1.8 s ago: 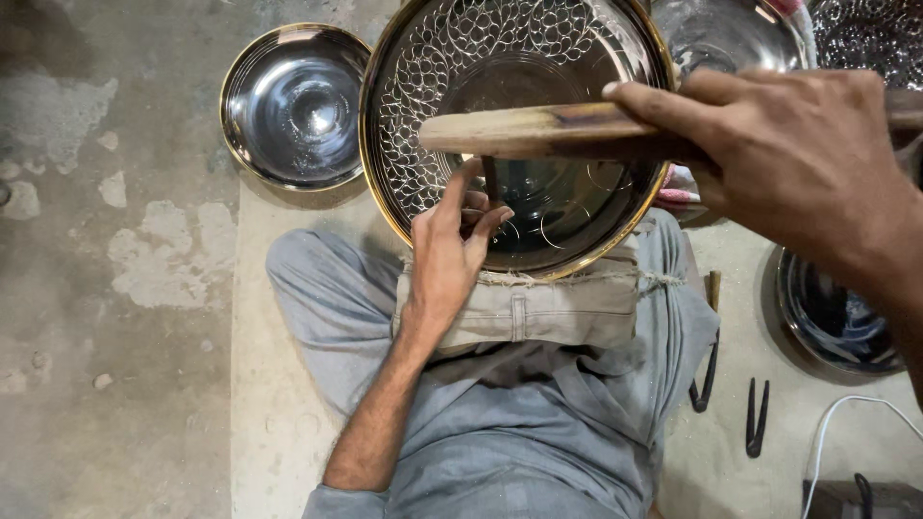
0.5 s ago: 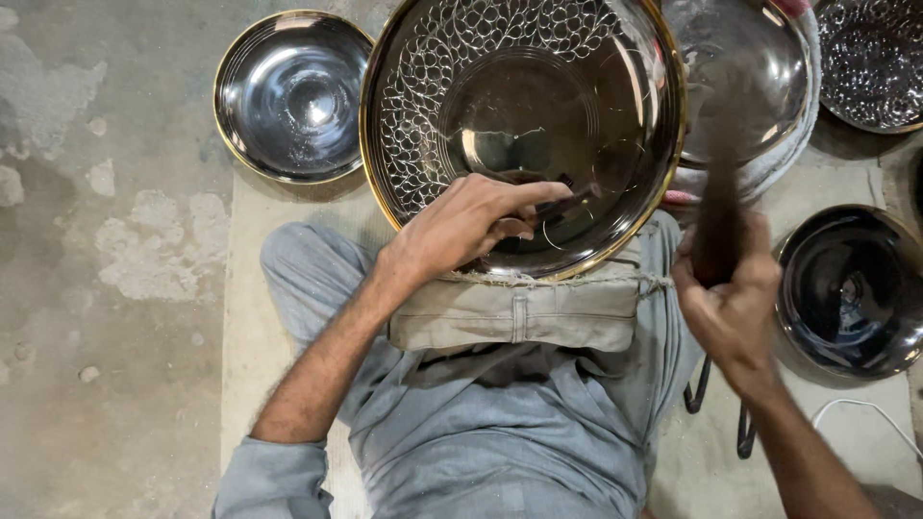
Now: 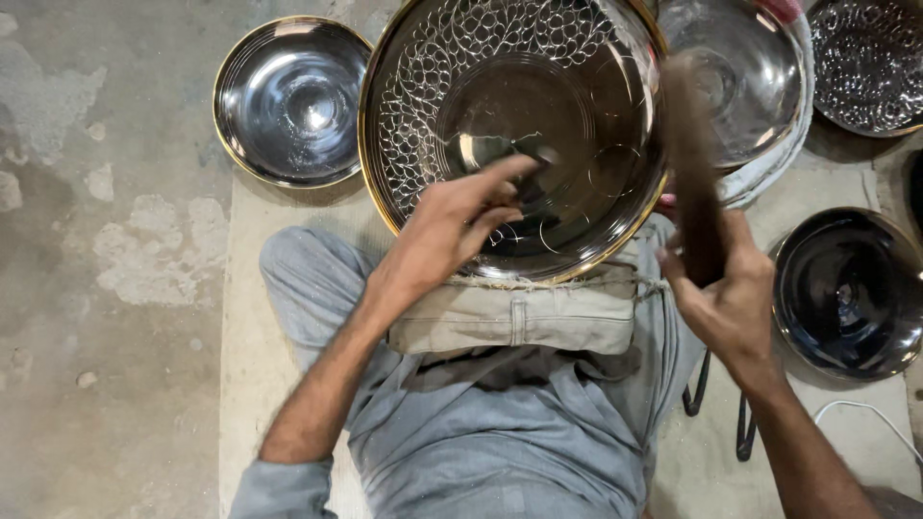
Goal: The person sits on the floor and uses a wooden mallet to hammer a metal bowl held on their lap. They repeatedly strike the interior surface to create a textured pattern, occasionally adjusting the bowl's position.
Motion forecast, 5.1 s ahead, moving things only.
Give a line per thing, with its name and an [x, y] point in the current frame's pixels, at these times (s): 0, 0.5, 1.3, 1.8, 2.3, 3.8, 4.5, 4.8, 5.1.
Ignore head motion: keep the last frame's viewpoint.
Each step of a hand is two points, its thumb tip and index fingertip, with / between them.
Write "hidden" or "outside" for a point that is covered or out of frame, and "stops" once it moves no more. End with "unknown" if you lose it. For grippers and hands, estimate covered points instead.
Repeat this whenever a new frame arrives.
wooden mallet stick: [694, 176] [679, 107] [638, 187] [636, 180] [637, 156] [625, 129] [610, 128] [600, 90] [587, 81]
small metal chisel: [528, 176] [513, 182] [529, 198] [539, 202] [528, 190] [475, 196] stops
left hand: [512, 216]/[531, 158] [514, 230]/[506, 160] [525, 235]/[546, 173] [525, 238]/[549, 180] [520, 231]/[529, 172] [500, 223]/[468, 179] [502, 225]/[463, 177] [503, 223]/[469, 183] [504, 223]/[468, 183]
right hand: [667, 247]/[691, 217] [640, 193]/[676, 151] [696, 247]/[704, 163] [683, 241]/[679, 162] [677, 214]/[670, 139] [680, 155]/[633, 98] [658, 138]/[610, 90] [660, 135]/[627, 71] [670, 133]/[625, 71]

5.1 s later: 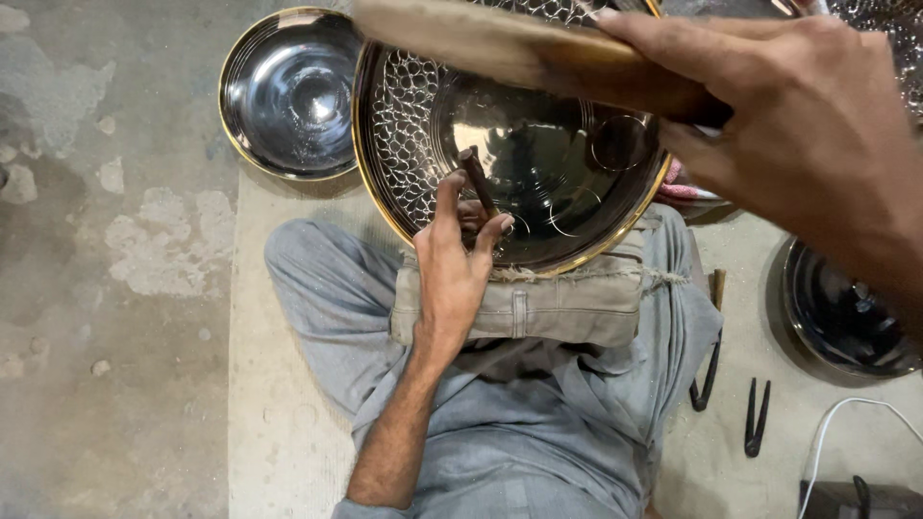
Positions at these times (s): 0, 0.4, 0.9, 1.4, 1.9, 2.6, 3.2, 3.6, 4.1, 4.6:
wooden mallet stick: [591, 69] [633, 114] [665, 166] [743, 268] [708, 249] [686, 106] [684, 223] [655, 278] [656, 285] [739, 314]
small metal chisel: [480, 183] [490, 182] [533, 185] [568, 225] [538, 182] [547, 180] [591, 238] [579, 246] [577, 240] [587, 257]
left hand: [507, 216]/[472, 175] [510, 219]/[479, 172] [527, 229]/[532, 167] [527, 245]/[577, 204] [495, 215]/[549, 165] [529, 220]/[550, 158] [549, 239]/[612, 220] [543, 215]/[612, 229] [543, 231]/[605, 218] [534, 229]/[603, 233]
right hand: [678, 123]/[631, 59] [688, 143]/[637, 74] [709, 226]/[700, 151] [702, 286]/[727, 245] [686, 298]/[718, 254] [646, 183]/[684, 136] [654, 286]/[700, 251] [659, 299]/[684, 280] [663, 295]/[690, 284] [671, 300]/[699, 284]

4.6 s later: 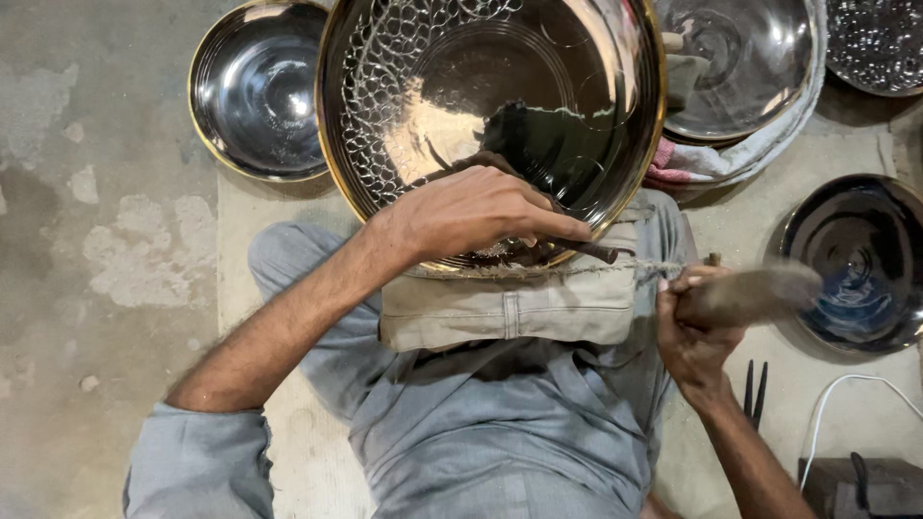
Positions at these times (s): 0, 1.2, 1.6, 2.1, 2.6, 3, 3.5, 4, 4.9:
wooden mallet stick: [736, 297] [667, 144] [645, 144] [641, 125] [632, 115] [650, 99] [657, 202] [665, 227] [696, 256]
small metal chisel: [580, 247] [520, 184] [511, 176] [490, 172] [475, 175] [512, 176] [551, 203] [560, 219] [567, 191]
left hand: [525, 220]/[595, 222] [510, 210]/[526, 150] [508, 211]/[510, 146] [493, 202]/[484, 148] [494, 209]/[466, 158] [519, 215]/[516, 154] [531, 232]/[563, 177] [531, 241]/[576, 198] [531, 222]/[577, 170]
right hand: [667, 285]/[695, 268] [726, 219]/[724, 126] [718, 185]/[696, 101] [703, 159]/[663, 106] [689, 170]/[636, 74] [730, 176]/[713, 79] [706, 261]/[726, 203] [690, 285]/[704, 244] [682, 293]/[707, 269]

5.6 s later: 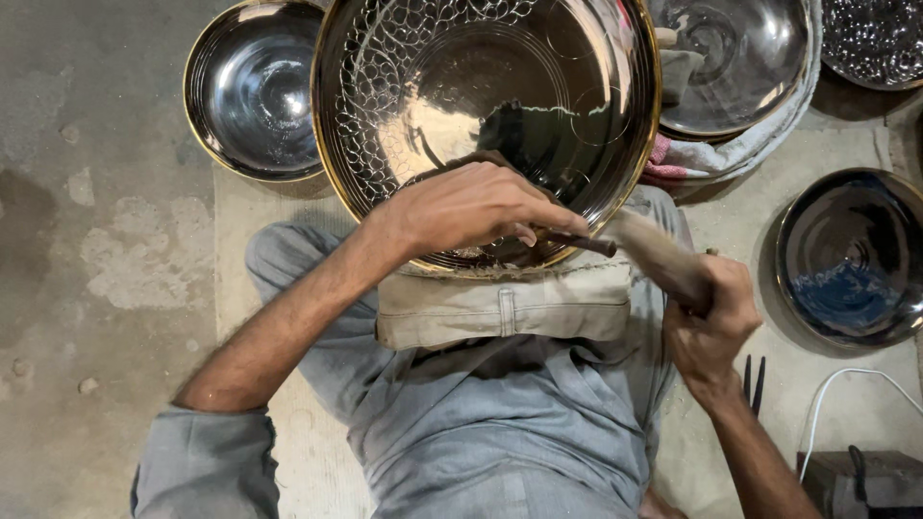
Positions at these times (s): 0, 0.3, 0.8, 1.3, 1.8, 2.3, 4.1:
wooden mallet stick: [666, 262] [732, 284] [761, 198] [673, 181] [657, 37] [621, 53] [747, 265]
small metal chisel: [580, 241] [576, 223] [558, 188] [510, 163] [476, 169] [497, 163] [420, 220]
left hand: [527, 221]/[590, 220] [536, 236]/[589, 204] [528, 221]/[560, 164] [512, 201]/[499, 143] [505, 201]/[468, 151] [514, 204]/[494, 153] [441, 240]/[429, 193]
right hand: [670, 280]/[688, 262] [677, 280]/[704, 263] [692, 251]/[732, 208] [710, 242]/[722, 175] [701, 111]/[683, 3] [693, 109]/[659, 49] [716, 295]/[755, 250]

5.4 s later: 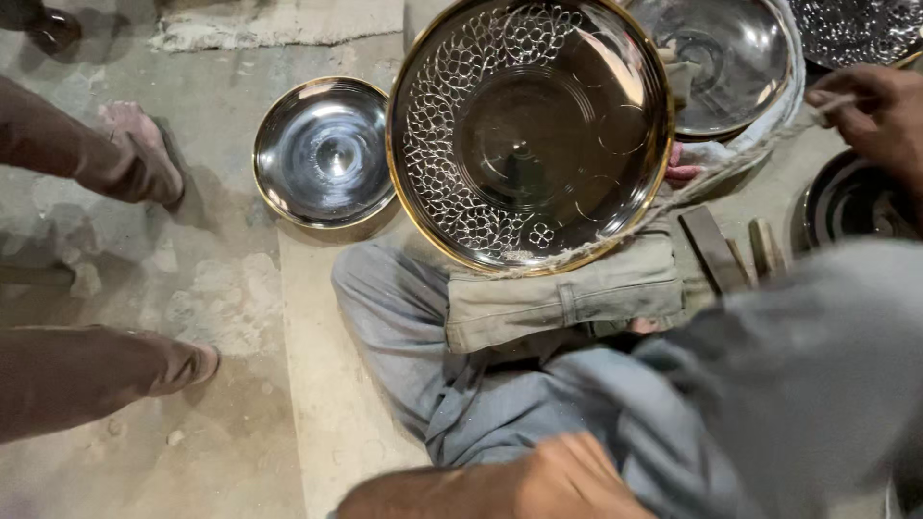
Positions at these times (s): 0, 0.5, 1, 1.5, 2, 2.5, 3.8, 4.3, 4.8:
small metal chisel: hidden [377, 458] [453, 284] [385, 308] [355, 272] [443, 264] [293, 296] [331, 234] [353, 238]
frayed knotted rope: [707, 185] [675, 203] [681, 212] [712, 185] [749, 206] [687, 205] [450, 285] [434, 282] [423, 274]
left hand: outside [428, 440]/[400, 440] [446, 287]/[438, 277] [387, 319]/[378, 301] [357, 280]/[375, 217] [453, 272]/[455, 246] [343, 261]/[328, 285] [370, 236]/[355, 233] [376, 264]/[371, 271]
right hand: [793, 74]/[792, 78] [736, 170]/[718, 148] [757, 194]/[742, 176] [813, 117]/[810, 99] [847, 122]/[807, 127] [791, 163]/[768, 177] [665, 237]/[660, 223] [677, 238]/[671, 223] [662, 217]/[654, 214]

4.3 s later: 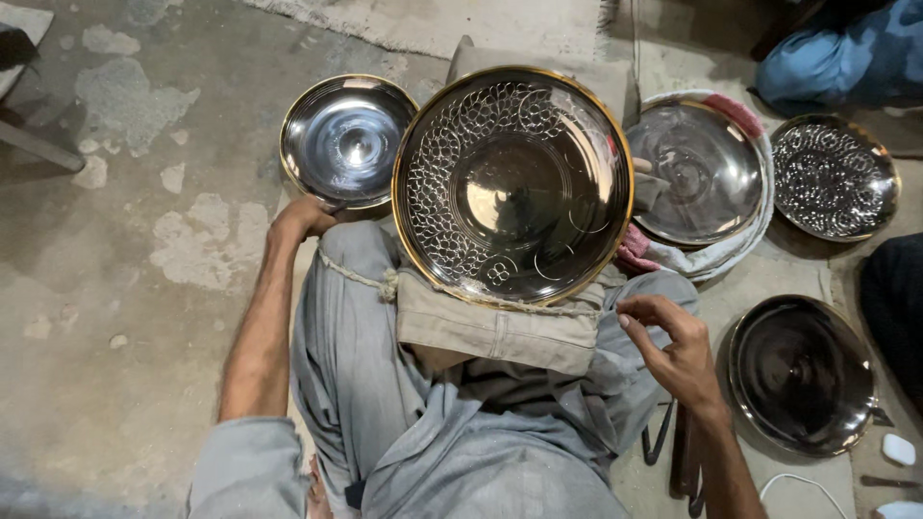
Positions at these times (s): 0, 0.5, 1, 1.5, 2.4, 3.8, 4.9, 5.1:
wooden mallet stick: [684, 447] [684, 447] [684, 447] [684, 447] [691, 415] [603, 180] [630, 189] [601, 159]
small metal chisel: [329, 211] [346, 220] [367, 232] [385, 228] [507, 212] [506, 220] [521, 216] [529, 213]
large gold-rimmed engraved bowl: [512, 189] [512, 189] [512, 187] [534, 183] stops
frayed knotted rope: [397, 283] [393, 272] [415, 242] stops
left hand: [363, 225]/[351, 217] [360, 250]/[353, 256] [395, 202]/[406, 226] [407, 198]/[418, 212] [518, 240]/[501, 180] [526, 233]/[507, 190] [533, 239]/[522, 189] [536, 241]/[530, 191]
right hand: [623, 320]/[623, 305] [616, 297]/[612, 292] [597, 266]/[591, 287] [609, 290]/[609, 291] [671, 386]/[702, 387] [674, 247]/[651, 169] [657, 218]/[626, 163] [657, 240]/[632, 166]

